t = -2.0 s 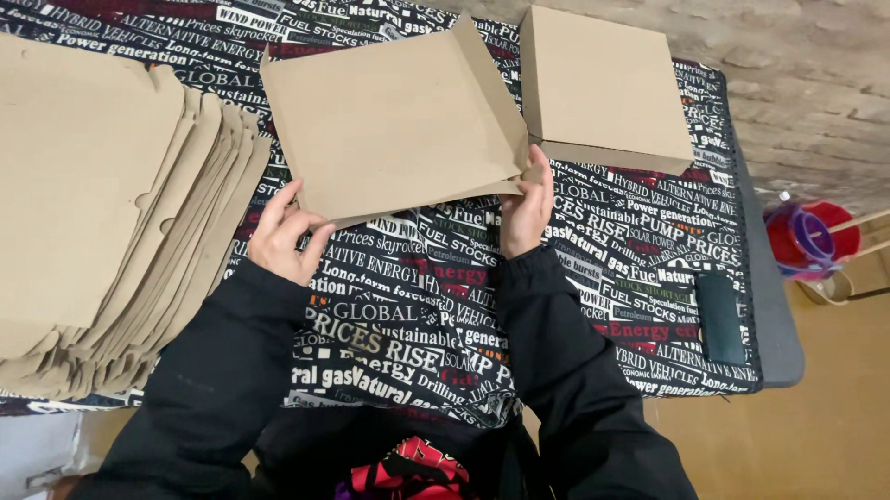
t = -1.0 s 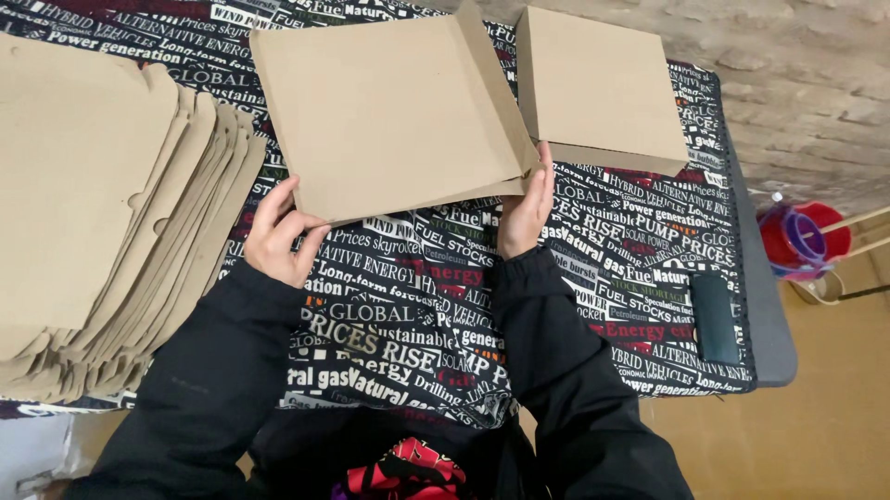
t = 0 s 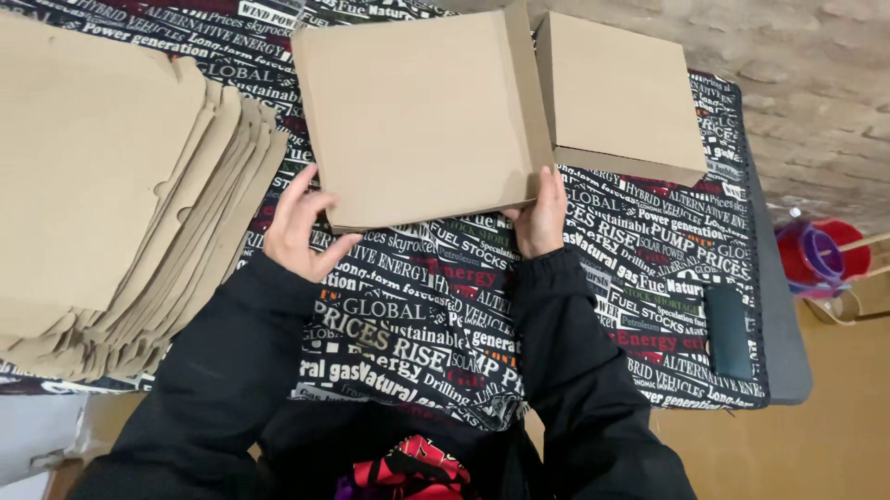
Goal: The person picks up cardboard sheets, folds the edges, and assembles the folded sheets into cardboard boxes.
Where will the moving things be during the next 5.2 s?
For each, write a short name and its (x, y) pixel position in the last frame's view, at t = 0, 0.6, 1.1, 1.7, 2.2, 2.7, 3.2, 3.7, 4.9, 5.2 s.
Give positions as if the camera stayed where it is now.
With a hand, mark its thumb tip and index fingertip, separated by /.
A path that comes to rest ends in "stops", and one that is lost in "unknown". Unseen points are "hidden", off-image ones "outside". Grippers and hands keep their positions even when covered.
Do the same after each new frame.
brown cardboard box base: (421, 119) (425, 121) (422, 134) (411, 132) (422, 111) (430, 97) stops
brown cardboard box lid: (67, 174) (67, 174) (67, 174) (67, 174) outside outside outside (271, 206) (271, 250) (306, 239)
left hand: (356, 229)/(342, 211) (280, 192)/(281, 158) (307, 210)/(293, 186) (137, 260)/(92, 243) (112, 262)/(111, 256) (118, 259)/(114, 257) (114, 310)/(120, 292) (291, 344)/(297, 334) (310, 412)/(299, 388) (71, 312)/(38, 265)
right hand: (546, 166)/(542, 156) (558, 166)/(552, 157) (549, 171)/(541, 159) (454, 222)/(449, 212) (473, 195)/(473, 180) (458, 207)/(466, 161) (457, 205)/(453, 178) (456, 232)/(464, 172) (474, 188)/(460, 172) (479, 189)/(466, 173)

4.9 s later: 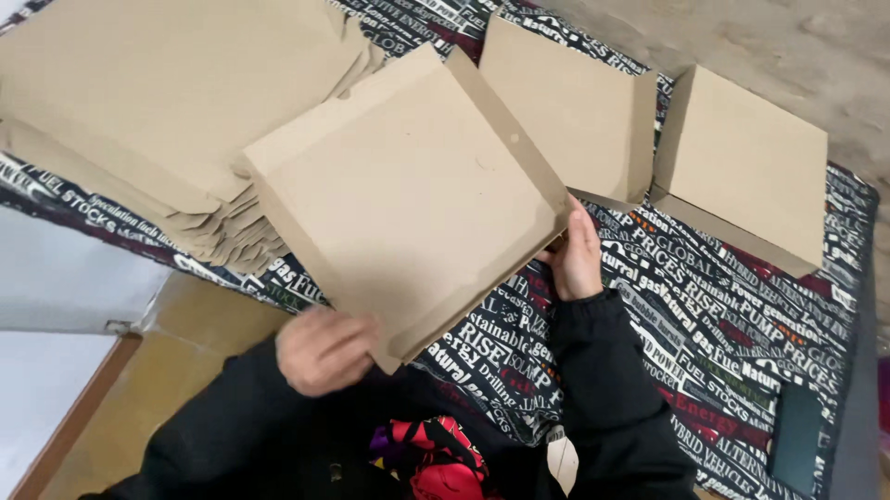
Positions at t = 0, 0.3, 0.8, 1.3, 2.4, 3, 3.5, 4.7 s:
brown cardboard box lid: (410, 206) (414, 209) (418, 205) (423, 210) (414, 217) (401, 215) (519, 210) (541, 249)
left hand: (386, 360)/(382, 335) (216, 207)/(210, 160) (266, 185)/(256, 175) (263, 201)/(272, 174) (253, 211)/(259, 168) (253, 189)/(242, 189) (287, 135)/(292, 103) (360, 136)/(374, 131)
right hand: (579, 211)/(568, 192) (581, 214)/(572, 195) (580, 214)/(570, 195) (580, 212)/(569, 194) (574, 214)/(560, 196) (566, 221)/(559, 201) (697, 321)/(706, 294) (680, 482)/(712, 451)

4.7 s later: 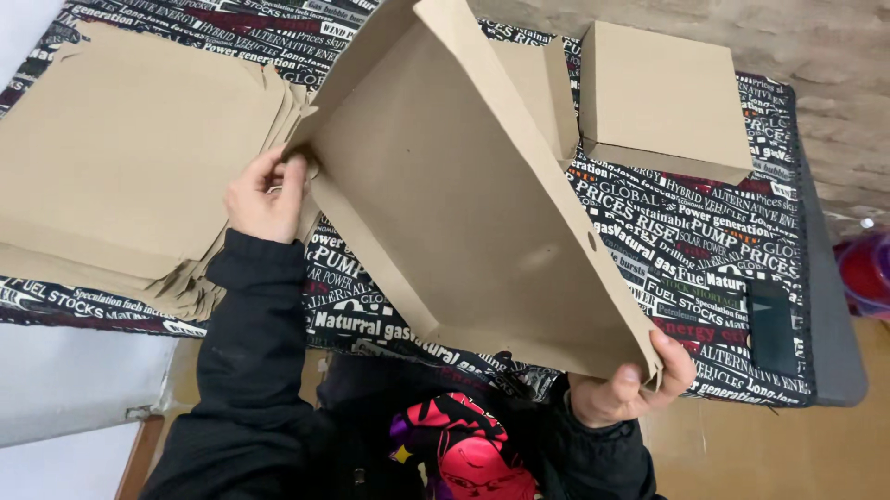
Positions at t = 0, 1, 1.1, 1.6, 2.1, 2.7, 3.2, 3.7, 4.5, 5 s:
brown cardboard box base: (528, 97) (481, 91) (485, 92) (452, 111) (469, 180) hidden hidden hidden hidden hidden
brown cardboard box lid: (466, 208) (732, 177) (746, 176) (722, 154) (612, 132) (484, 184) (488, 185) (486, 179) (510, 101) (513, 64)
left hand: (286, 157)/(299, 149) (431, 157)/(423, 122) (439, 164)/(430, 132) (360, 181)/(357, 180) (396, 246)/(391, 247) (397, 260)/(362, 202) (412, 297)/(395, 216) (403, 263)/(387, 236) (435, 169)/(420, 131) (445, 119)/(424, 85)
right hand: (635, 371)/(659, 339) (870, 311)/(887, 300) (876, 313)/outside (860, 258)/(879, 242) (665, 163)/(690, 142) (384, 243)/(380, 232) (472, 288)/(478, 244) (559, 279)/(563, 254) (619, 226)/(629, 194) (747, 310)/(795, 320)

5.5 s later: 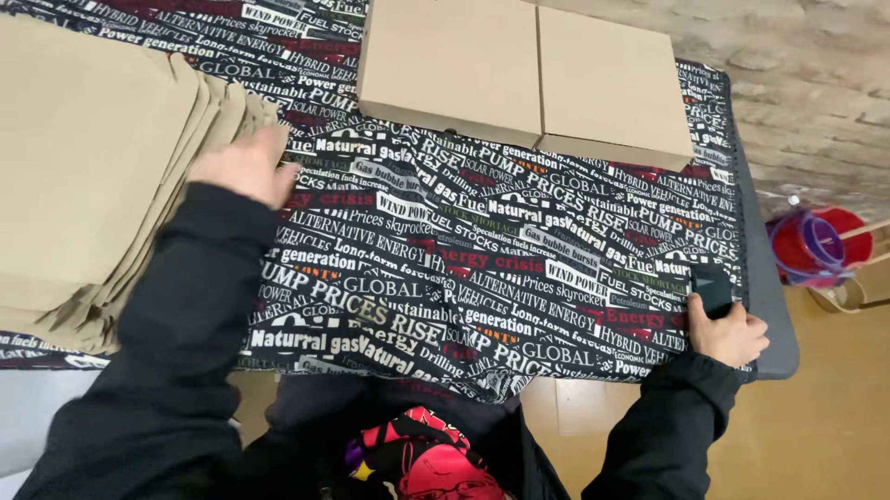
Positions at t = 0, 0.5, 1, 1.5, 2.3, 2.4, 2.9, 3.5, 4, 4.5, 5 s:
brown cardboard box base: (63, 167) (63, 167) (89, 158) (163, 192) (362, 284) (397, 278) (399, 253) (405, 246) (416, 242) (409, 239) (396, 237)
left hand: (299, 172)/(269, 150) (113, 280)/(86, 261) (56, 273)/(64, 287) unknown
right hand: (696, 296)/(732, 307) (554, 299)/(572, 271) (511, 299)/(509, 276) (471, 307)/(482, 268) (451, 388)/(473, 353) (468, 396)/(489, 363) (470, 337)/(498, 331) (470, 345)/(487, 327) (536, 309)/(551, 301) (545, 308)/(544, 284) (544, 277)/(522, 273)

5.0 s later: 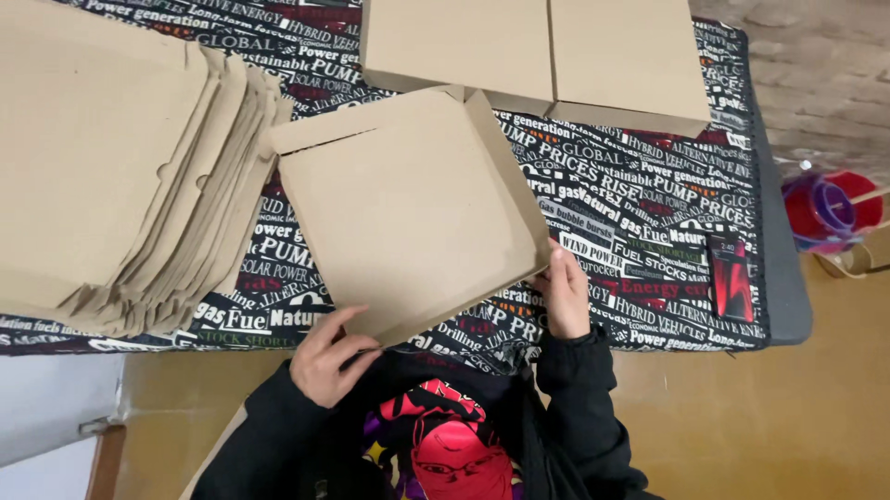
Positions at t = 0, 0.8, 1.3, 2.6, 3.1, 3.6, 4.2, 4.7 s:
brown cardboard box base: (410, 215) (464, 267) (467, 279) (528, 224) (591, 226) stops
brown cardboard box lid: (67, 153) (67, 153) (67, 153) (67, 153) (67, 153) outside (168, 264) (283, 253)
left hand: (379, 349)/(374, 347) (301, 272)/(299, 255) (326, 299)/(326, 299) (413, 329)/(415, 311) (114, 242)/(90, 230) (129, 261)/(113, 265) (262, 381)/(282, 360) (287, 430)/(265, 377)
right hand: (559, 253)/(535, 249) (610, 253)/(605, 239) (606, 253)/(602, 239) (545, 333)/(536, 320) (606, 328)/(605, 299) (526, 309)/(519, 299) (457, 261)/(461, 221) (485, 247)/(481, 221)

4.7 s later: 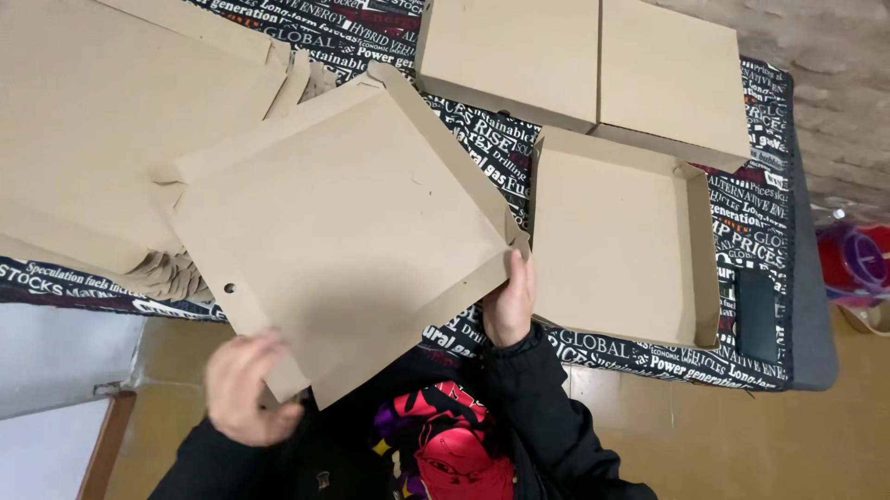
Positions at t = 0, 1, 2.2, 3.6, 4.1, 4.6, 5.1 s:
brown cardboard box lid: (341, 229) (332, 228) (380, 249) (386, 258) (396, 248) stops
left hand: (311, 405)/(294, 352) (255, 334)/(236, 309) (256, 286)/(237, 275) (270, 332)/(265, 321) (292, 335)/(278, 314) (298, 338)/(283, 311) (256, 264)/(247, 242)
right hand: (516, 251)/(514, 226) (516, 242)/(503, 225) (510, 275)/(525, 247) (526, 269)/(526, 249) (529, 264)/(525, 246) (520, 268)/(528, 246) (512, 274)/(524, 243)

